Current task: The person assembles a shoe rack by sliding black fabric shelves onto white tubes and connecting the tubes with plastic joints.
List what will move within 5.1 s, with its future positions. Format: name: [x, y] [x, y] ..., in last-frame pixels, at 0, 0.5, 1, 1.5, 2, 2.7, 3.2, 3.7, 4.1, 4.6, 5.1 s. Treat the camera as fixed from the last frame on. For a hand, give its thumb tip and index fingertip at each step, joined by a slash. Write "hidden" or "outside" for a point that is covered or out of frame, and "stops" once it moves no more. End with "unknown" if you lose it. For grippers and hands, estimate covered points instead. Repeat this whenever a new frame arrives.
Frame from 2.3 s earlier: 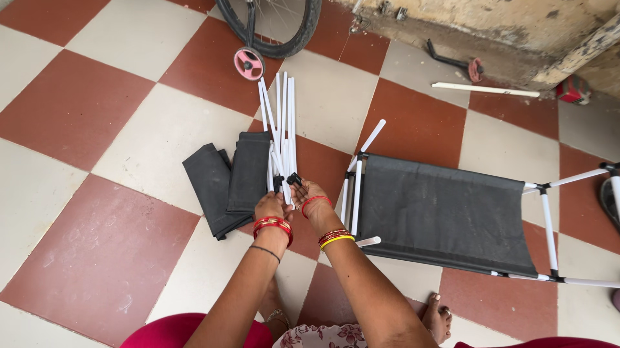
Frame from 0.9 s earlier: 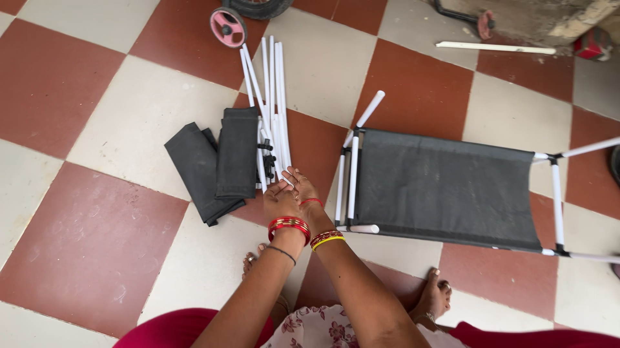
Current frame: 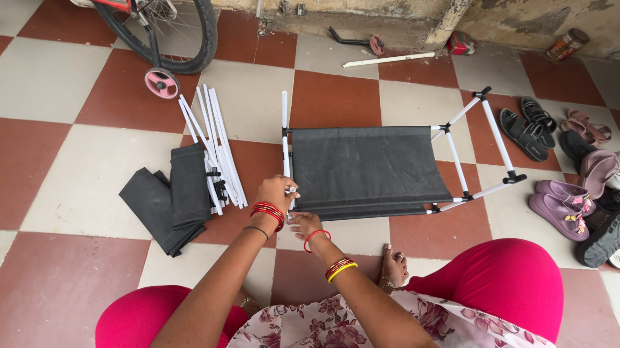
left hand: [296, 195]/[296, 188] [286, 196]/[294, 185] [285, 192]/[285, 189] [288, 197]/[286, 203] [284, 195]/[287, 189] [286, 192]/[282, 188] [296, 194]/[292, 191] [291, 200]/[288, 200] [303, 195]/[296, 191] [297, 196]/[303, 191] [310, 199]/[292, 190]
right hand: [295, 216]/[291, 213] [330, 230]/[323, 203] [330, 232]/[321, 203] [332, 235]/[321, 205] [332, 236]/[320, 205] [340, 240]/[322, 207] [340, 241]/[324, 207] [344, 242]/[325, 208] stops

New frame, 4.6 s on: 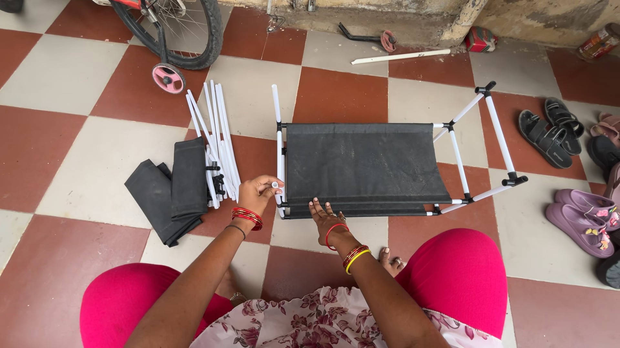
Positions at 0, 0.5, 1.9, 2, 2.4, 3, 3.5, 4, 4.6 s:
short white tube: [276, 190] [278, 191] [277, 192] [277, 191] [277, 190] [268, 178] [240, 173] [226, 174] [211, 175]
left hand: [276, 187]/[281, 183] [286, 190]/[268, 180] [275, 189]/[279, 182] [274, 189]/[279, 184] [279, 184]/[274, 181] [265, 168]/[262, 162] [230, 185]/[220, 182] [238, 196]/[234, 196] [230, 185]/[226, 184]
right hand: [328, 235]/[310, 203] [329, 236]/[310, 204] [330, 236]/[310, 205] [329, 237]/[310, 205] [330, 236]/[310, 204] [285, 208]/[288, 181] [250, 200]/[253, 195] [243, 199]/[236, 200] [216, 190]/[219, 187]

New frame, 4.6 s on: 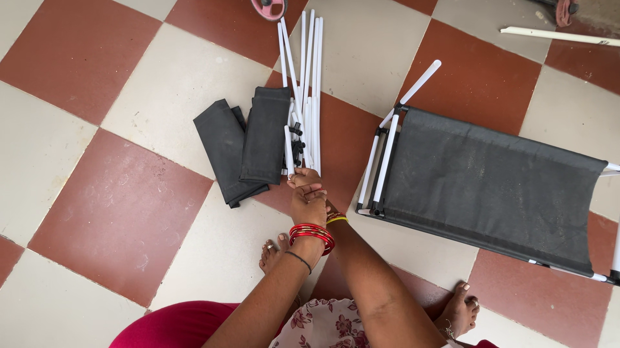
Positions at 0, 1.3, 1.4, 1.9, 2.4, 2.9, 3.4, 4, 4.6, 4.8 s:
shoe rack frame with black fabric shelves: [492, 189] [492, 189] [492, 189] [471, 215] [477, 217] [479, 218] [484, 218] [485, 212] [496, 213] [495, 213]
short white tube: [420, 81] [420, 81] [420, 81] [420, 81] [420, 81] [396, 126] [395, 131] [400, 123] [397, 126] [396, 127]
left hand: [323, 191]/[318, 187] [329, 205]/[330, 200] [335, 210]/[339, 202] [350, 244]/[359, 222] [350, 250]/[369, 218] [353, 249]/[372, 219] stops
right hand: [293, 174]/[295, 169] [354, 201]/[349, 191] [367, 212]/[361, 203] [377, 241]/[369, 234] [402, 152]/[411, 140] [389, 132]/[411, 112] [394, 119]/[403, 118] [390, 110]/[407, 105] [400, 102]/[402, 122] [399, 96]/[406, 119]

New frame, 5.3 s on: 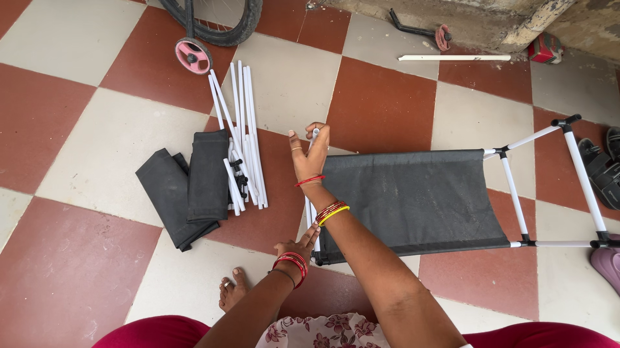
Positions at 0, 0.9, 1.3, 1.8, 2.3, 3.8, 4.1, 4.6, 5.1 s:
shoe rack frame with black fabric shelves: [409, 203] [409, 205] [408, 208] [404, 215] [410, 233] [392, 200] [388, 195] [381, 190] [386, 192]
short white tube: [314, 140] [311, 143] [313, 146] [318, 163] [312, 198] [227, 193] [221, 191] [221, 182] [226, 181]
left hand: [299, 261]/[315, 228] [300, 266]/[316, 228] [303, 267]/[315, 229] [310, 233]/[312, 217] [293, 217]/[290, 198] [237, 216]/[235, 214] [227, 214]/[227, 212] [229, 210]/[225, 205] [240, 206]/[237, 202]
right hand: [293, 131]/[309, 131] [304, 134]/[317, 134] [315, 137]/[312, 128] [321, 148]/[322, 139] [320, 180]/[317, 166] [291, 247]/[307, 213] [285, 247]/[302, 213] [281, 247]/[299, 211] [283, 251]/[300, 211]

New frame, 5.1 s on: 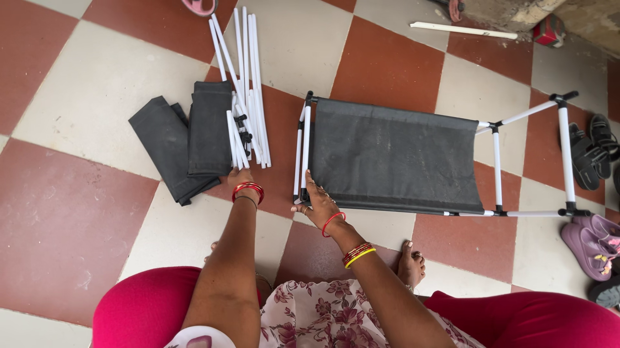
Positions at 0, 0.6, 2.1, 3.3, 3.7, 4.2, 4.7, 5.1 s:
shoe rack frame with black fabric shelves: [397, 157] [402, 168] [388, 145] [390, 158] [394, 163] [410, 161] [402, 158] [413, 160]
white crossbar tube: [567, 155] [567, 155] [567, 155] [567, 155] [567, 155] [558, 184] [557, 183] [579, 187]
left hand: [244, 166]/[240, 162] [332, 196]/[336, 190] [357, 207]/[360, 173] [477, 200]/[480, 195] [482, 199]/[476, 193] [498, 190]/[489, 193] [509, 197]/[498, 203] [522, 200]/[509, 206]
right hand: [292, 208]/[309, 171] [353, 208]/[373, 181] [409, 222]/[436, 197] [523, 221]/[517, 211] [520, 219]/[503, 220] [534, 221]/[529, 215] [523, 216]/[519, 217] [527, 217]/[525, 219]

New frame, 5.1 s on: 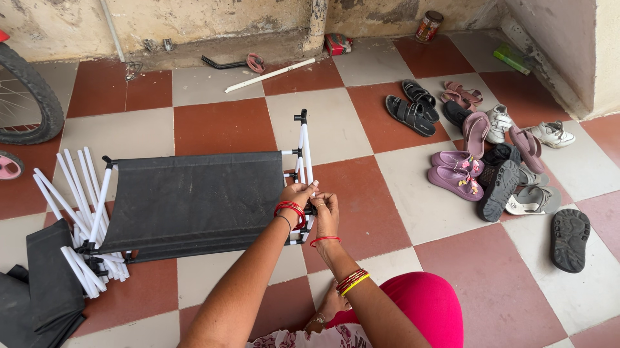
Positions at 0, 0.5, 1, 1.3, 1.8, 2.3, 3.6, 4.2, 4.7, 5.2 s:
white crossbar tube: [308, 159] [307, 158] [308, 159] [308, 159] [309, 162] [312, 161] [295, 161] [288, 177] stops
left hand: [317, 183]/[316, 192] [313, 182]/[314, 191] [313, 181]/[313, 194] [313, 181]/[313, 195] [311, 180]/[314, 194] [316, 178]/[318, 194] [289, 183]/[286, 194] [288, 211]/[274, 207] [285, 209]/[275, 216] [279, 203]/[277, 215]
right hand: [316, 197]/[317, 199] [320, 199]/[316, 202] [319, 199]/[314, 203] [319, 202]/[313, 204] [312, 205]/[314, 208] [319, 202]/[317, 212] [316, 206]/[313, 202] [293, 212]/[296, 210] [289, 214]/[294, 213] [293, 205]/[296, 198]

